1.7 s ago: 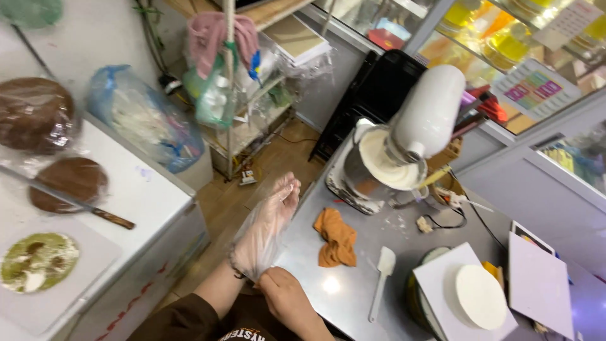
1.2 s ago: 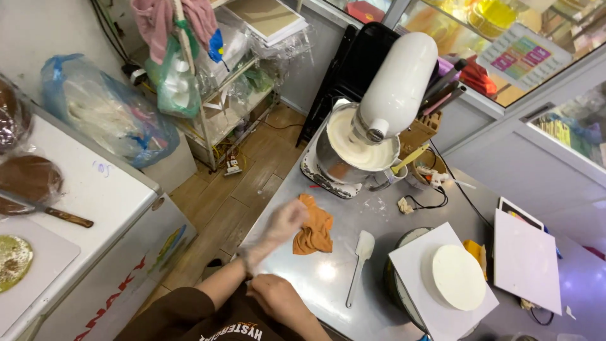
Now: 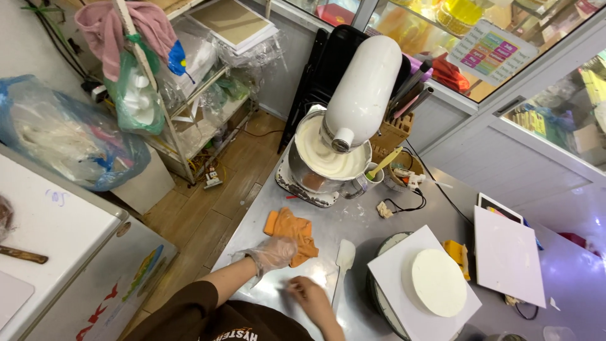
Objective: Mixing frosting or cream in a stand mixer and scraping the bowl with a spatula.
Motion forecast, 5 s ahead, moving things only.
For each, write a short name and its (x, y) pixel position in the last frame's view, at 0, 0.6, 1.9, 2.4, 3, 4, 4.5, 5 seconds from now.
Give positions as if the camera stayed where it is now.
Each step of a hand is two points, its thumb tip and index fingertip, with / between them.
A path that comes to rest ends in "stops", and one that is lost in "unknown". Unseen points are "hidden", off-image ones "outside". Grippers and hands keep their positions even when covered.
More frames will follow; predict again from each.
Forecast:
white spatula: (342, 271) (344, 274) (378, 159) (369, 178) (343, 185) (402, 191) (369, 206) (378, 174)
left hand: (290, 249)/(288, 253) (258, 260)/(266, 254) (252, 272)/(257, 263) stops
right hand: (289, 290)/(291, 284) (319, 288)/(322, 284) (386, 166)/(384, 151) (382, 174)/(381, 186) (351, 193)/(348, 201) (415, 208)/(411, 199) (382, 235)/(378, 219) (385, 188)/(379, 193)

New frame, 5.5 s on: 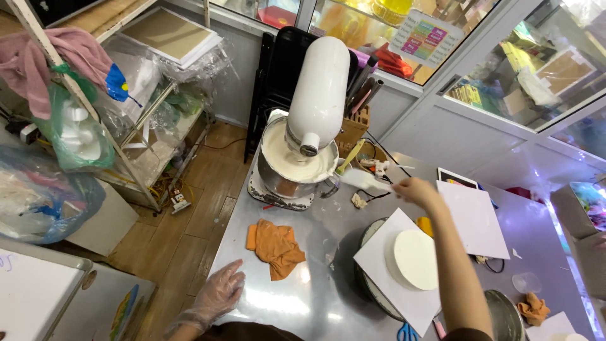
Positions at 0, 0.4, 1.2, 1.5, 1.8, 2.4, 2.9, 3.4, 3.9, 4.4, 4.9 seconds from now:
white spatula: (376, 184) (351, 160) (351, 166) (351, 153) (356, 154) (346, 159) (344, 156) (347, 157) (384, 141) (365, 135) (358, 129)
right hand: (391, 185)/(395, 196) (351, 179)/(353, 178) (351, 176)/(356, 171) (356, 169)/(352, 162) (356, 181)/(357, 170) (351, 171)/(351, 165) (350, 169)/(348, 159) (349, 167)/(351, 159) (376, 168)/(379, 158) (382, 138)/(382, 137) (372, 127)/(377, 128)

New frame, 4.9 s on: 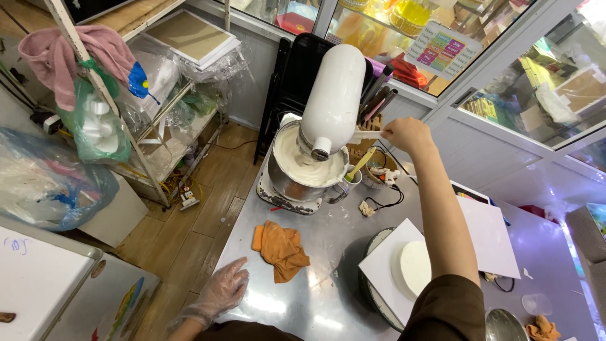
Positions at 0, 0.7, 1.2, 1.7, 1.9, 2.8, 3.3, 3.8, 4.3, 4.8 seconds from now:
white spatula: (369, 134) (362, 166) (376, 161) (371, 196) (416, 175) (346, 183) (345, 186) (351, 184) (333, 263) (344, 242)
right hand: (384, 134)/(389, 134) (378, 162)/(384, 167) (396, 164)/(401, 168) (391, 211)/(384, 217) (422, 202)/(414, 204) (346, 203)/(348, 200) (349, 202)/(350, 188) (354, 207)/(358, 188) (326, 294)/(340, 277) (336, 265)/(349, 250)

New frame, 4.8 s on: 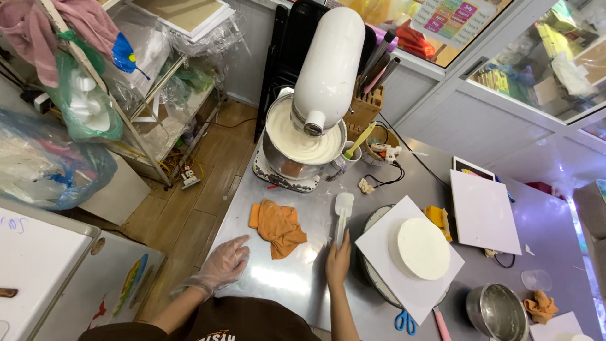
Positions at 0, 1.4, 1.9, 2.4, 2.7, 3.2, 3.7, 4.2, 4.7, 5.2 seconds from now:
right hand: (334, 245)/(347, 231) (327, 105)/(319, 107) (342, 120)/(336, 121) (363, 119)/(358, 119) (346, 107)/(344, 105) (338, 104)/(337, 100) (338, 101)/(340, 92) (344, 101)/(349, 93) (365, 159)/(356, 159) (356, 157)/(340, 169)

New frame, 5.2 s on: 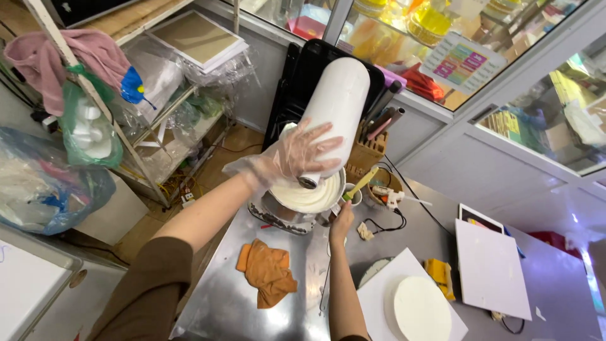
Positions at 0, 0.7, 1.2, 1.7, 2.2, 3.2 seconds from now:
white spatula: (326, 275) (326, 275) (326, 275) (326, 275) (326, 275) (372, 207)
white stand mixer tilt head: (333, 116) (340, 102) (354, 89) (352, 83) stops
left hand: (320, 175)/(339, 162) (336, 150)/(369, 110) (362, 103)/(375, 68) (355, 97)/(352, 61) (239, 260)/(239, 238) (228, 302)/(228, 285)
right hand: (354, 200)/(336, 210) (352, 196)/(336, 208) (350, 200)/(336, 207) (349, 200)/(336, 207) (338, 239)/(343, 234) (370, 241)/(375, 228)

